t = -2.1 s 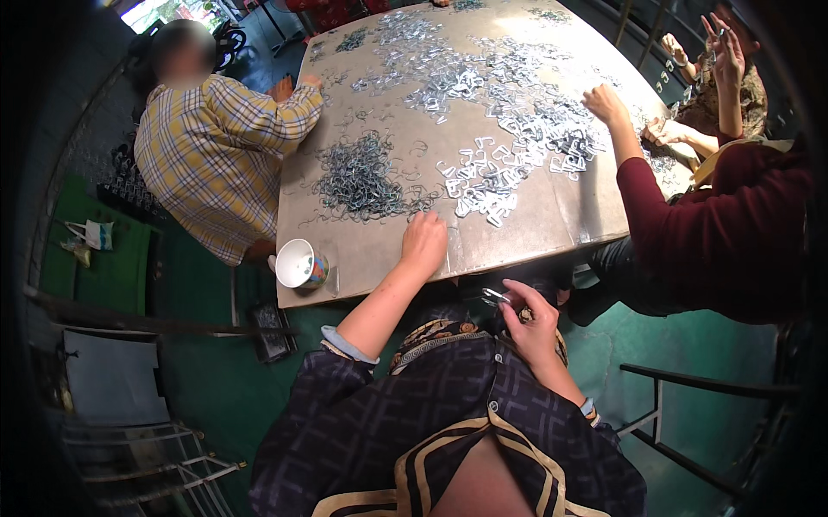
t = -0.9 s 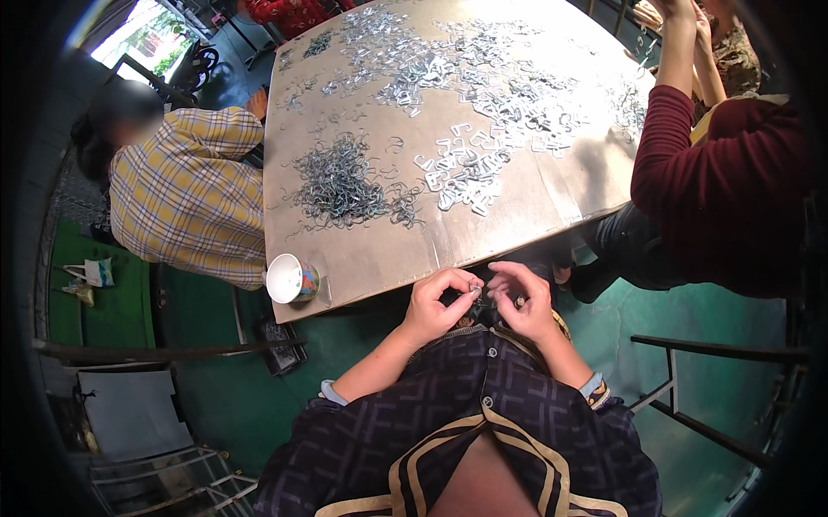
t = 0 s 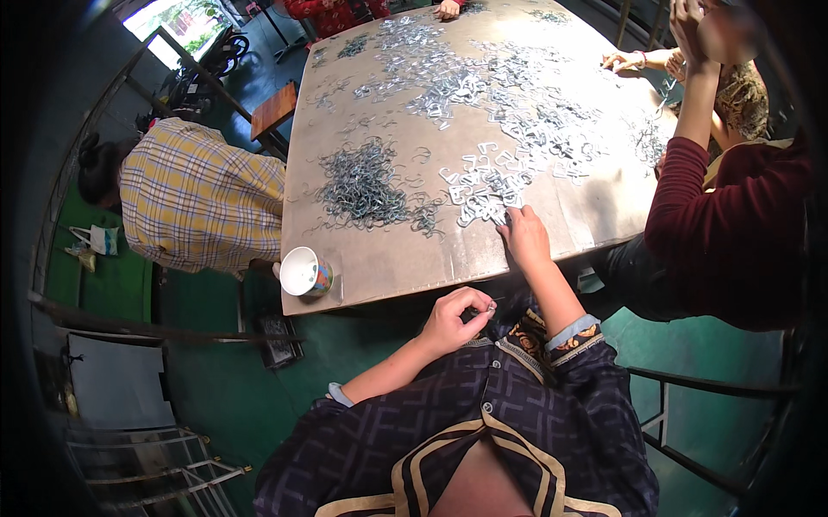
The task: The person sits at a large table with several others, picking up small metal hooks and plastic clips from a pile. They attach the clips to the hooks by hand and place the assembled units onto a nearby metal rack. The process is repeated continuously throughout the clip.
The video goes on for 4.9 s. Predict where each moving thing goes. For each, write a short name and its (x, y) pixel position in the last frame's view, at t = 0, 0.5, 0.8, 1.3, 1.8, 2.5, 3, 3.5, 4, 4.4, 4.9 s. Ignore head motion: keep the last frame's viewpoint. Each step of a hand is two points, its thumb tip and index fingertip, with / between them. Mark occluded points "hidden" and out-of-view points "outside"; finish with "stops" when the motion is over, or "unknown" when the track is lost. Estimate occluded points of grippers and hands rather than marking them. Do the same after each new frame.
linked bunch of metal hooks and clips: (492, 310) (492, 307) (500, 288) (495, 288) (495, 291) (485, 301) (482, 302) (486, 296) (484, 306) (477, 313) (479, 311)
flat silver hook: hidden (523, 214) (493, 266) hidden hidden hidden hidden hidden hidden hidden hidden
left hand: (489, 313)/(482, 312) (488, 310)/(481, 308) (495, 295)/(489, 292) (492, 302)/(487, 297) (438, 214)/(438, 201) (446, 196)/(444, 196) (444, 194)/(443, 195) (474, 294)/(470, 288) (477, 312)/(474, 305) (382, 364)/(377, 362) (397, 432)/(400, 417)
right hand: (502, 224)/(512, 223) (530, 216)/(531, 212) (508, 272)/(506, 268) (505, 292)/(504, 286) (510, 300)/(511, 295) (500, 309)/(501, 303) (495, 309)/(496, 303) (496, 305)/(497, 299) (487, 314)/(491, 308) (486, 318)/(489, 313) (490, 318)/(495, 314)

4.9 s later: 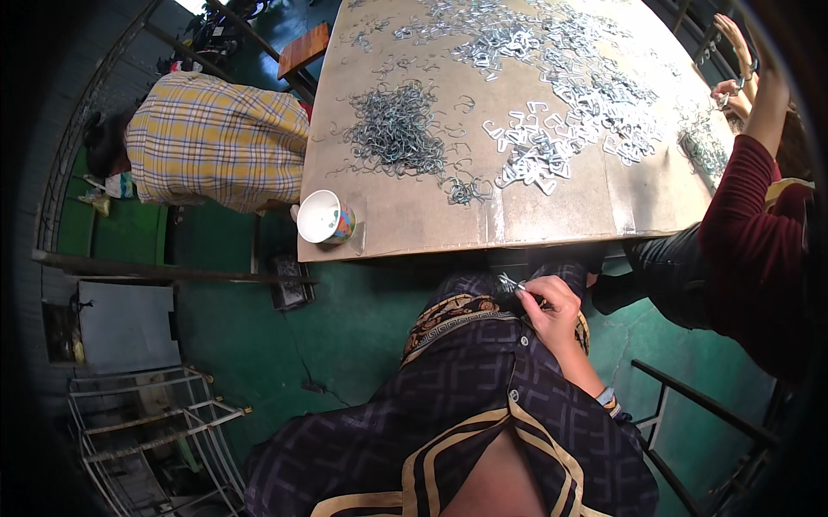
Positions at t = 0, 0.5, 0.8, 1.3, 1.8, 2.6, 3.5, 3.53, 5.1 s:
small black device: hidden hidden hidden (381, 323) (404, 332) (394, 341) hidden hidden hidden
left hand: (403, 393)/(408, 378) (400, 393)/(406, 378) (390, 391)/(398, 376) (363, 331)/(375, 313) (412, 338)/(423, 309) (411, 345)/(428, 323) (410, 343)/(415, 332) (408, 344)/(413, 333) (444, 199)/(442, 198)

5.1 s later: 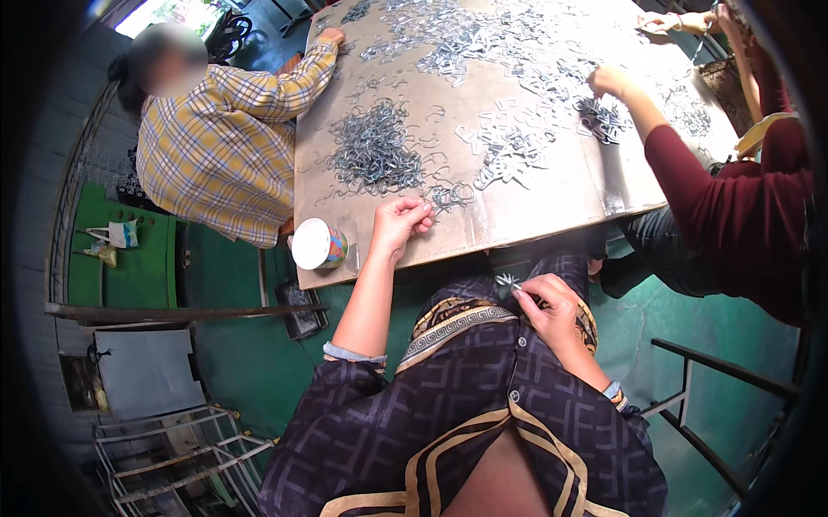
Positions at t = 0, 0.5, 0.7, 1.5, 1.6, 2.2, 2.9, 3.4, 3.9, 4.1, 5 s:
linked bunch of metal hooks and clips: (508, 282) (505, 279) (509, 284) (512, 277) (513, 274) (514, 265) (506, 261) (508, 269) (513, 274) (519, 280) (525, 276)
flat silver hook: hidden hidden hidden hidden (523, 195) (505, 249) hidden hidden hidden hidden hidden
left hand: (428, 206)/(427, 206) (481, 268)/(482, 252) (502, 293)/(503, 283) (508, 281)/(507, 279) (508, 277)/(506, 276) (508, 275)/(505, 269) (429, 216)/(430, 215) (497, 272)/(491, 266) (508, 279)/(502, 276) (511, 285)/(507, 282) (520, 285)/(515, 280)
right hand: (518, 293)/(523, 288) (514, 289)/(519, 285) (514, 291)/(518, 288) (539, 185)/(535, 174) (539, 196)/(534, 185) (524, 257)/(518, 240) (525, 268)/(519, 249) (522, 271)/(521, 247) (545, 234)/(549, 214) (549, 185)/(551, 169) (538, 245)/(532, 237)

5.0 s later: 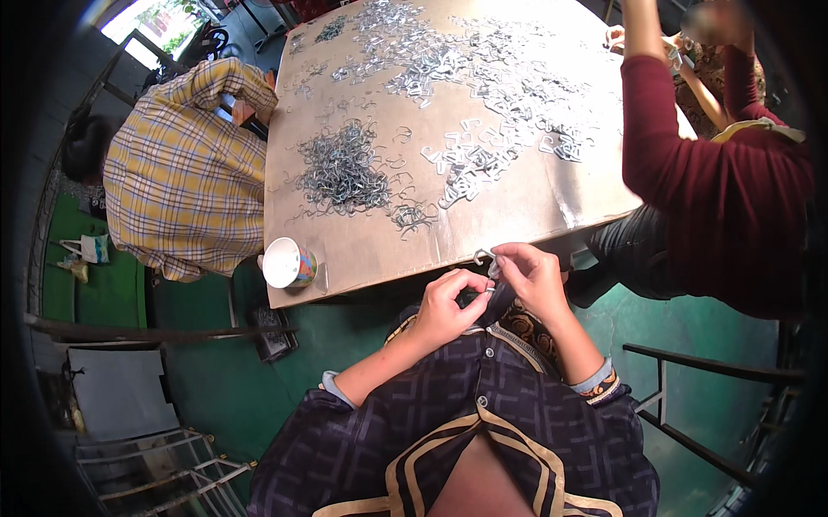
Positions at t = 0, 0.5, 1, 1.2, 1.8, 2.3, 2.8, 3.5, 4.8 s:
linked bunch of metal hooks and clips: (490, 287) (484, 283) (486, 277) (486, 279) (482, 289) (479, 268) (483, 264) (482, 251) (481, 271)
left hand: (485, 295)/(481, 291) (473, 290)/(471, 281) (405, 227)/(403, 226) (427, 240)/(427, 235) (479, 290)/(475, 286) (473, 270)/(475, 267) (480, 266)/(480, 262) (480, 263)/(475, 260) unknown
right hand: (501, 257)/(495, 250) (496, 283)/(493, 270) (498, 285)/(496, 263) (496, 288)/(495, 261) (490, 294)/(486, 263) (492, 232)/(490, 209) (460, 183)/(452, 177) (487, 242)/(481, 228) (497, 266)/(491, 254)

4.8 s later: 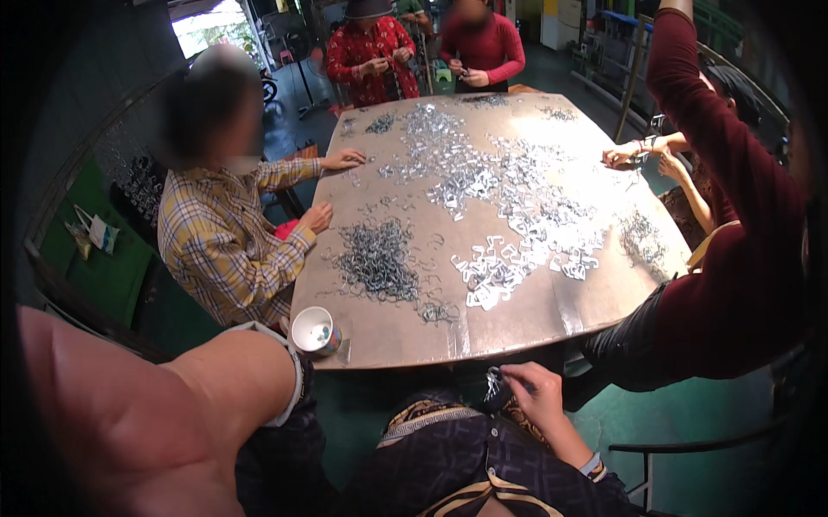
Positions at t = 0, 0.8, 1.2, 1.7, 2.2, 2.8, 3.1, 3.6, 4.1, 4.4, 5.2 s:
linked bunch of metal hooks and clips: (494, 381) (495, 388) (492, 391) (490, 391) (491, 390) (494, 375) (494, 372) (490, 382) (491, 385) (490, 377) (485, 365)
right hand: (508, 379)/(505, 368) (504, 389)/(501, 378) (503, 393)/(500, 382) (501, 396)/(499, 385) (501, 393)/(499, 381) (499, 383)/(502, 363) (495, 381)/(500, 360) (504, 351)/(509, 337) (493, 321)/(497, 316) (507, 325)/(505, 314) (499, 368)/(496, 355)

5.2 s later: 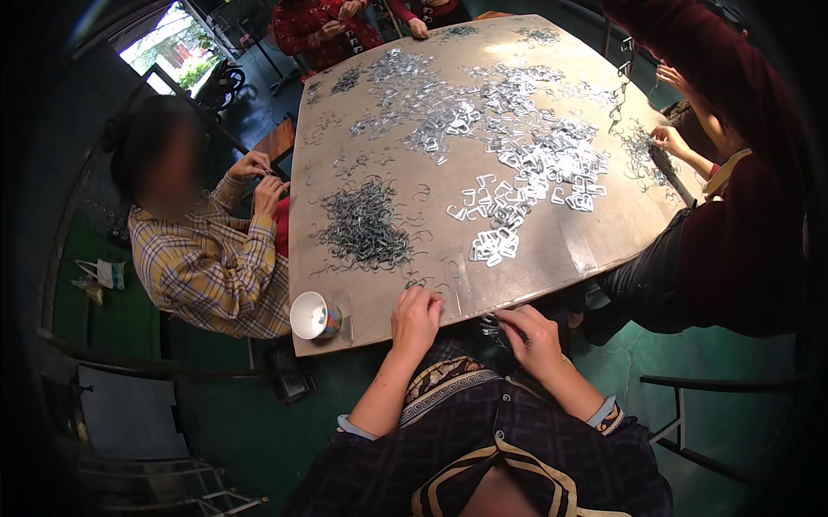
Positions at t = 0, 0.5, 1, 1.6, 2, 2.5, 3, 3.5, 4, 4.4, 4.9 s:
linked bunch of metal hooks and clips: (489, 324) (494, 321) (494, 324) (494, 335) (498, 339) (494, 324) (493, 324) (497, 331) (490, 340) (489, 334) (495, 324)
flat silver hook: hidden hidden hidden hidden hidden (487, 303) (494, 319) hidden hidden hidden hidden
left hand: (442, 305)/(438, 303) (443, 296)/(443, 288) (488, 333)/(487, 328) (493, 343)/(487, 337) (495, 346)/(489, 341) (493, 335)/(487, 331) (475, 330)/(477, 320) (420, 282)/(419, 282) (419, 275)/(416, 274) (455, 304)/(452, 301) (488, 331)/(484, 324)
right hand: (504, 325)/(499, 312) (506, 329)/(502, 311) (501, 332)/(501, 309) (510, 304)/(513, 289) (486, 263)/(499, 253) (495, 303)/(495, 296) (504, 328)/(504, 312) (508, 335)/(509, 318) (504, 343)/(503, 324) (501, 339)/(502, 316) (499, 335)/(500, 312)

